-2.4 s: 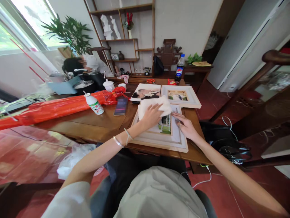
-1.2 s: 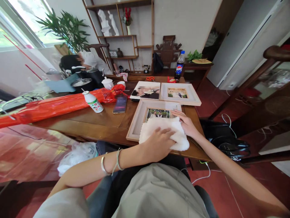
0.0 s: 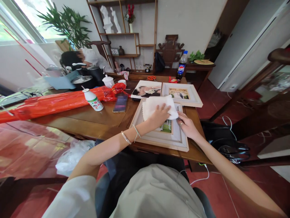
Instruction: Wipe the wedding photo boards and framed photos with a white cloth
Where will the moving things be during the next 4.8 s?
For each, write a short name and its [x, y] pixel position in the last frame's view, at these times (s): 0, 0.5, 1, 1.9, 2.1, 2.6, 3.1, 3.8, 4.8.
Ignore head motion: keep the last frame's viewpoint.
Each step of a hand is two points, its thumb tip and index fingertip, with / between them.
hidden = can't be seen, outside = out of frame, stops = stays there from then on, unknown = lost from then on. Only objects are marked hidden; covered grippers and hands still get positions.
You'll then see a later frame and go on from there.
white cloth: [159, 108] [160, 140] [154, 102] [152, 119] [153, 103] [138, 103] [136, 106] [134, 111] [151, 126]
left hand: [163, 116]/[167, 116] [162, 154]/[166, 154] [155, 109]/[158, 111] [155, 130]/[159, 129] [155, 113]/[159, 113] [140, 110]/[143, 111] unknown

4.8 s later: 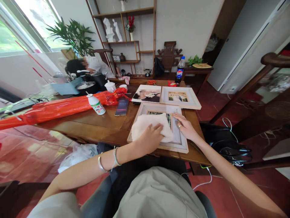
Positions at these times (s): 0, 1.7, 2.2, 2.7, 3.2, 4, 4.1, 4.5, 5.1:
white cloth: [152, 128] [139, 131] [140, 103] [159, 140] [155, 107] [160, 129] [152, 118] [144, 107] [139, 123]
left hand: [162, 141]/[163, 139] [144, 141]/[146, 142] [143, 110]/[147, 109] [165, 152]/[167, 150] [159, 116]/[163, 114] [167, 138]/[168, 137] [159, 126]/[162, 125] [144, 114]/[150, 115] [139, 133]/[146, 133]

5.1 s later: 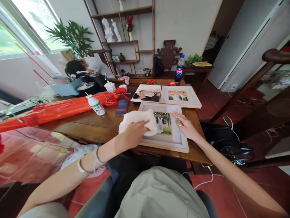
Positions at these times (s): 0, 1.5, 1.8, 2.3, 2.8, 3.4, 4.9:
white cloth: [138, 123] [143, 109] [148, 132] [150, 116] [156, 122] [153, 115] [158, 119]
left hand: [139, 133]/[146, 132] [147, 116]/[148, 118] [154, 146]/[155, 147] [154, 124]/[155, 126] [164, 133]/[165, 134] [157, 124]/[163, 124] [159, 130]/[164, 130]

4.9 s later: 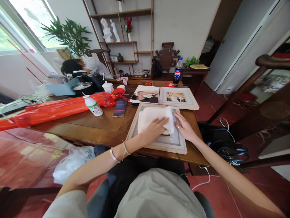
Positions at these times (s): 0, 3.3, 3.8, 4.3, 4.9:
white cloth: [156, 121] [127, 121] stops
framed wedding photo with green garden: [157, 125] [196, 91] [179, 97] [176, 97] [176, 97]
framed wedding photo with golden arch: [176, 97] hidden hidden hidden [168, 117]
right hand: [175, 124]/[172, 113] [214, 93]/[209, 92] [193, 96]/[192, 94] [189, 97]/[188, 95] [188, 97]/[187, 95]

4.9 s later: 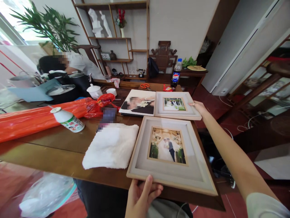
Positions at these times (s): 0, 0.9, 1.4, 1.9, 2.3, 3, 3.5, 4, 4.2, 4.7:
white cloth: [111, 146] [111, 146] [111, 146] [110, 146] [108, 136] [129, 141] [126, 142] [123, 141] [129, 127] [135, 128]
framed wedding photo with golden arch: [167, 146] [166, 153] [165, 155] [167, 157] [167, 156] [166, 155] [161, 154] [156, 152] stops
left hand: [155, 177]/[148, 176] [153, 185]/[147, 183] [129, 194]/[133, 190] [117, 160]/[122, 160] [100, 137]/[99, 144] [131, 152]/[138, 153] [134, 154]/[138, 153] [128, 152]/[134, 152] [126, 140]/[134, 139] [137, 139]/[143, 138]
right hand: [188, 105]/[188, 102] [192, 104]/[196, 98] [194, 155]/[201, 136] [192, 156]/[195, 140] [192, 157]/[196, 139] [193, 157]/[196, 140] [186, 154]/[182, 138] [179, 148]/[171, 137] [181, 149]/[173, 139] [181, 150]/[172, 139]

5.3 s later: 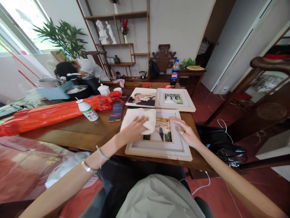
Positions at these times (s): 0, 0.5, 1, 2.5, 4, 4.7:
white cloth: [139, 121] [140, 114] [137, 139] [142, 112] [159, 110] [158, 134]
left hand: [141, 134]/[146, 131] [143, 124]/[147, 121] [144, 153]/[146, 151] [149, 121]/[150, 118] [163, 119]/[164, 119] [165, 146]/[166, 143]

